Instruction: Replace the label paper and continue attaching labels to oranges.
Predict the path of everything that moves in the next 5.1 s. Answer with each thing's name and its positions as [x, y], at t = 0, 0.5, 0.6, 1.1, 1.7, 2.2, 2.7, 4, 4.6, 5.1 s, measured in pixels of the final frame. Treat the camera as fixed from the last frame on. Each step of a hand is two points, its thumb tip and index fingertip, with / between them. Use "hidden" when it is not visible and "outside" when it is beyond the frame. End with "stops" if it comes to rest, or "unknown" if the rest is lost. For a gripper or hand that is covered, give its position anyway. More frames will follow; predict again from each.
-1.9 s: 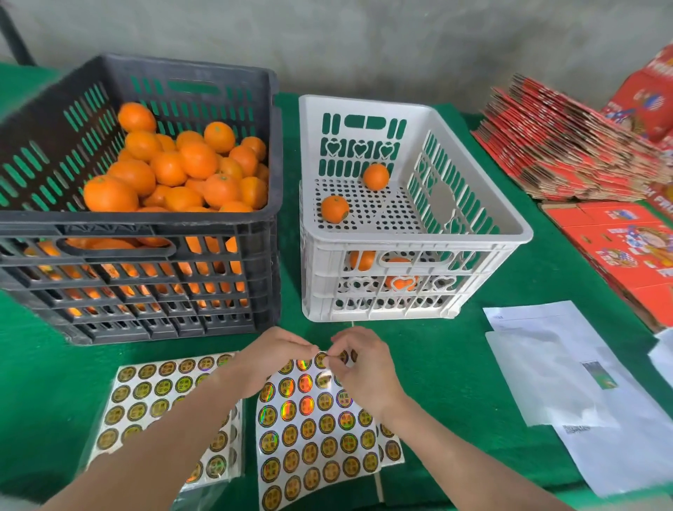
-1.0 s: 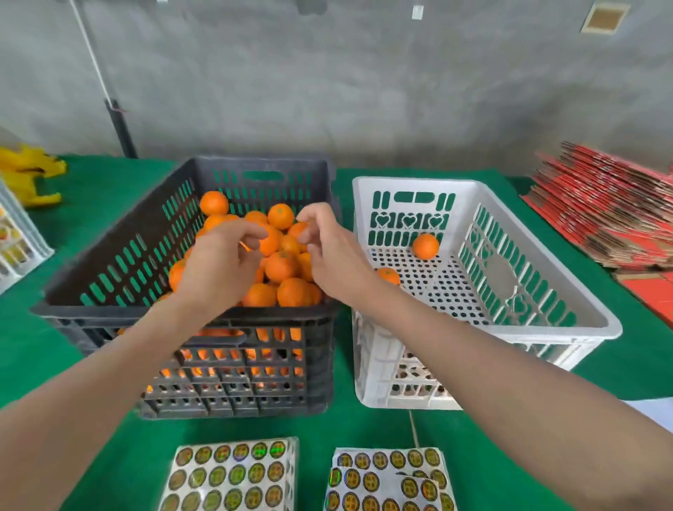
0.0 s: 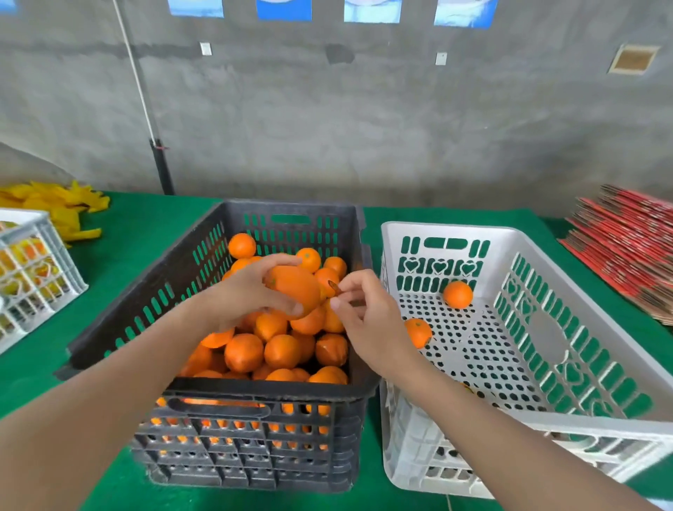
orange: [292, 290] [304, 314] [314, 321] [355, 341] [425, 293] [500, 387] [496, 394] stops
orange: [289, 285] [289, 285] [289, 285] [289, 285] [289, 285] [289, 285] [289, 285] [284, 261] [386, 490] outside
left hand: [312, 315]/[313, 266] [310, 328]/[334, 279] [321, 335]/[343, 285] [369, 359]/[370, 299] [353, 293]/[359, 284] [331, 330]/[334, 312] [289, 303]/[305, 293] [296, 296]/[283, 229] outside/[388, 439] outside
right hand: [333, 297]/[336, 291] [329, 318]/[334, 335] [336, 325]/[342, 338] [371, 338]/[382, 345] [404, 313]/[407, 252] [512, 389]/[475, 370] [400, 284]/[392, 274] [330, 328]/[314, 316] outside/[384, 433] outside

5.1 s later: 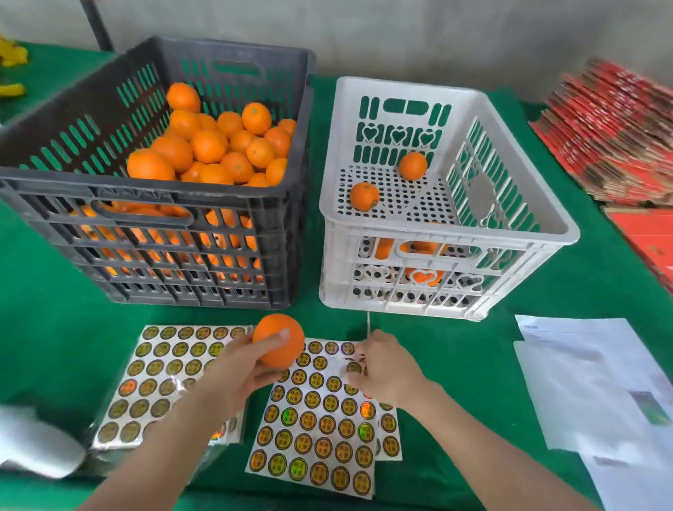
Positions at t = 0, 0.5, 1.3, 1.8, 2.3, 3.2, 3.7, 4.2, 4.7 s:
sheet of round holographic stickers: [319, 424] [320, 434] [353, 412] [314, 399] [306, 408] [315, 419] [346, 392] stops
orange: [279, 340] [281, 353] [318, 347] [312, 316] [319, 322] [324, 333] [326, 319] [326, 314] [337, 245]
left hand: [290, 337]/[267, 327] [291, 343]/[276, 344] [321, 340]/[332, 359] [309, 302]/[335, 320] [318, 306]/[339, 317] [336, 318]/[342, 330] [327, 356]/[343, 295] [328, 289]/[347, 281] [322, 171]/[340, 201]
right hand: [343, 369]/[363, 371] [352, 376]/[347, 351] [353, 333]/[349, 336] [337, 347]/[338, 342] [337, 354]/[339, 342] [354, 361]/[351, 365] [365, 326]/[370, 331] [338, 322]/[344, 326] [298, 280]/[320, 184]

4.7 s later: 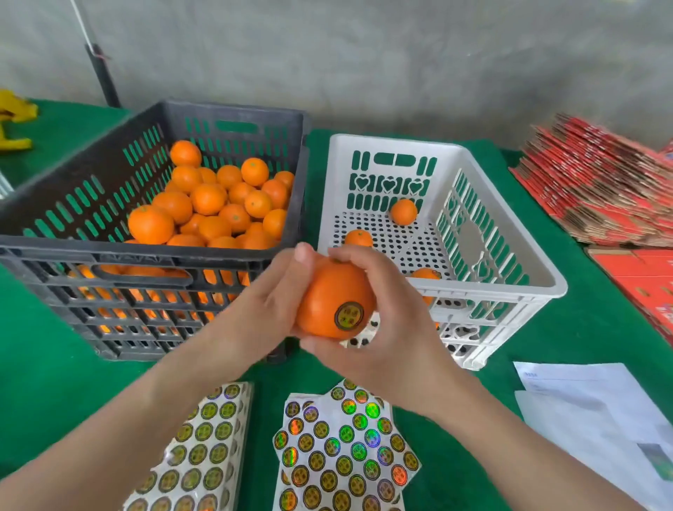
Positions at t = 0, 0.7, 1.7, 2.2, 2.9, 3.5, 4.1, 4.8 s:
sheet of round holographic stickers: [346, 453] [346, 453] [346, 453] [346, 453] [344, 455] [345, 428] [329, 432] [322, 433]
orange: [335, 299] [356, 258] stops
orange: hidden hidden [223, 206] [307, 234] [294, 365] [300, 375] stops
left hand: [322, 242]/[338, 259] [187, 203]/[199, 177] [199, 201]/[198, 176] [217, 202]/[225, 187] [311, 374]/[300, 345] [308, 380]/[307, 365] [313, 393]/[332, 369] [310, 391]/[326, 362]
right hand: [299, 345]/[320, 250] [380, 238]/[378, 208] [227, 226]/[221, 202] [296, 271]/[300, 202] [349, 374]/[371, 393] [358, 360]/[376, 366] [378, 369]/[384, 354] [335, 396]/[344, 404]

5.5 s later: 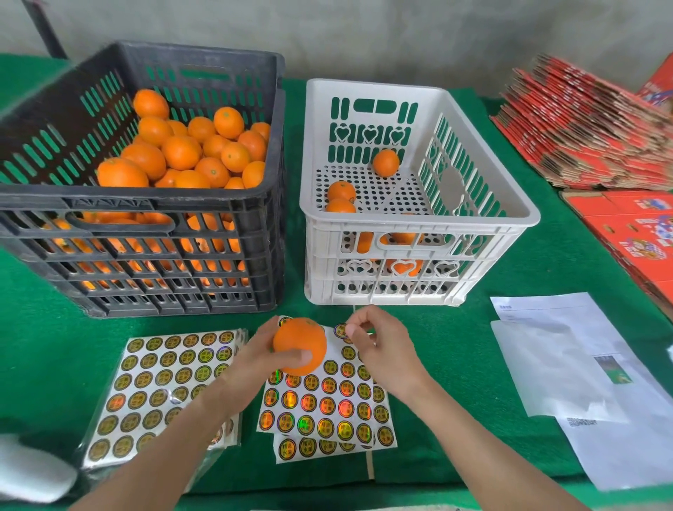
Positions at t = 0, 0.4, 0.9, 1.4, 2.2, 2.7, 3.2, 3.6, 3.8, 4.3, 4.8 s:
sheet of round holographic stickers: [321, 390] [315, 350] [315, 350] [315, 350] [315, 350] [315, 350] [315, 350] [315, 350] [315, 350] [315, 350] [326, 376]
orange: [300, 346] [302, 322] [306, 317] [331, 179] [369, 190] stops
orange: hidden hidden hidden hidden hidden hidden hidden [251, 152] [302, 224] [288, 302] [279, 330]
left hand: [313, 366]/[305, 329] [305, 325]/[326, 313] [311, 316]/[331, 300] [268, 133]/[288, 153] [162, 140]/[174, 125] [165, 135]/[167, 116] [145, 135]/[145, 112] [130, 104]/[136, 88] [219, 160]/[218, 147] [310, 312]/[284, 291] [297, 323]/[276, 328]
right hand: [346, 325]/[345, 332] [316, 316]/[316, 324] [315, 312]/[321, 309] [303, 203]/[326, 119] [345, 136]/[351, 111] unknown

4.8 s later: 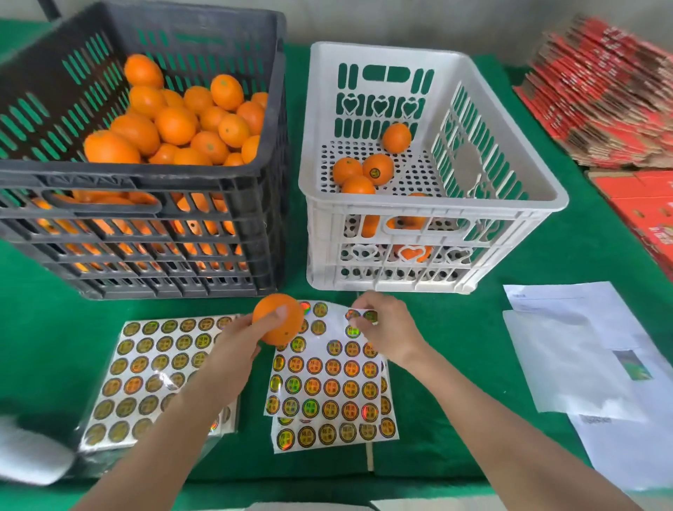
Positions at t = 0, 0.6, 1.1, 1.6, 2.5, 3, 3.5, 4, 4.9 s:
sheet of round holographic stickers: [326, 367] [321, 350] [311, 363] [309, 352] [359, 347] stops
orange: [278, 319] [301, 326] [289, 324] [287, 333] [286, 322] [290, 312] [386, 123] [445, 223] hidden
orange: [111, 149] [111, 149] [111, 149] [111, 149] [111, 149] [111, 149] [111, 149] [111, 149] [136, 104]
left hand: [295, 313]/[275, 316] [312, 348]/[316, 328] [295, 316]/[314, 311] [307, 334]/[301, 320] [287, 302]/[310, 291] [287, 290]/[309, 277] [213, 91]/[234, 93] [215, 140]/[204, 135] [212, 140]/[209, 146]
right hand: [351, 317]/[350, 315] [356, 300]/[356, 284] [326, 351]/[325, 345] [334, 351]/[337, 358] [308, 317]/[308, 321] [299, 317]/[305, 273] [353, 162]/[378, 89] [432, 222]/[423, 215] unknown

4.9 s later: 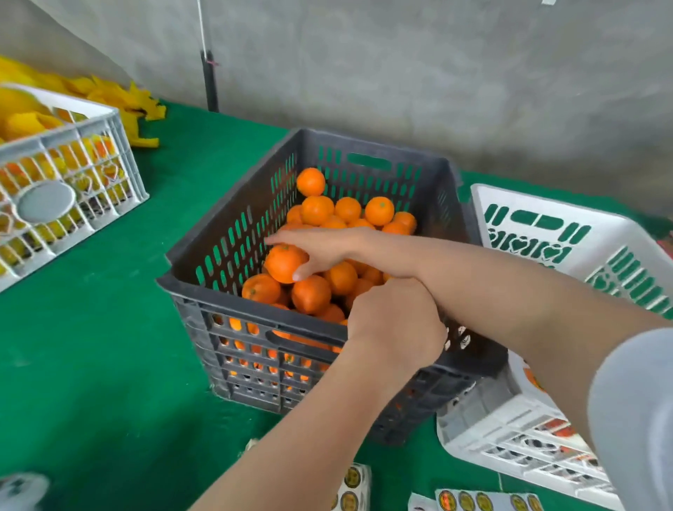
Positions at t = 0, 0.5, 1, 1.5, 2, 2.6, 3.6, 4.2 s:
sheet of round holographic stickers: [489, 503] [489, 503] [489, 503] [489, 503] outside outside outside outside
orange: [343, 237] [363, 211] [558, 470] [442, 494] outside outside outside outside
left hand: [423, 297]/[421, 305] [418, 288]/[399, 288] [540, 407]/[539, 404] outside/[442, 461] outside outside/[476, 510] outside outside/[504, 507]

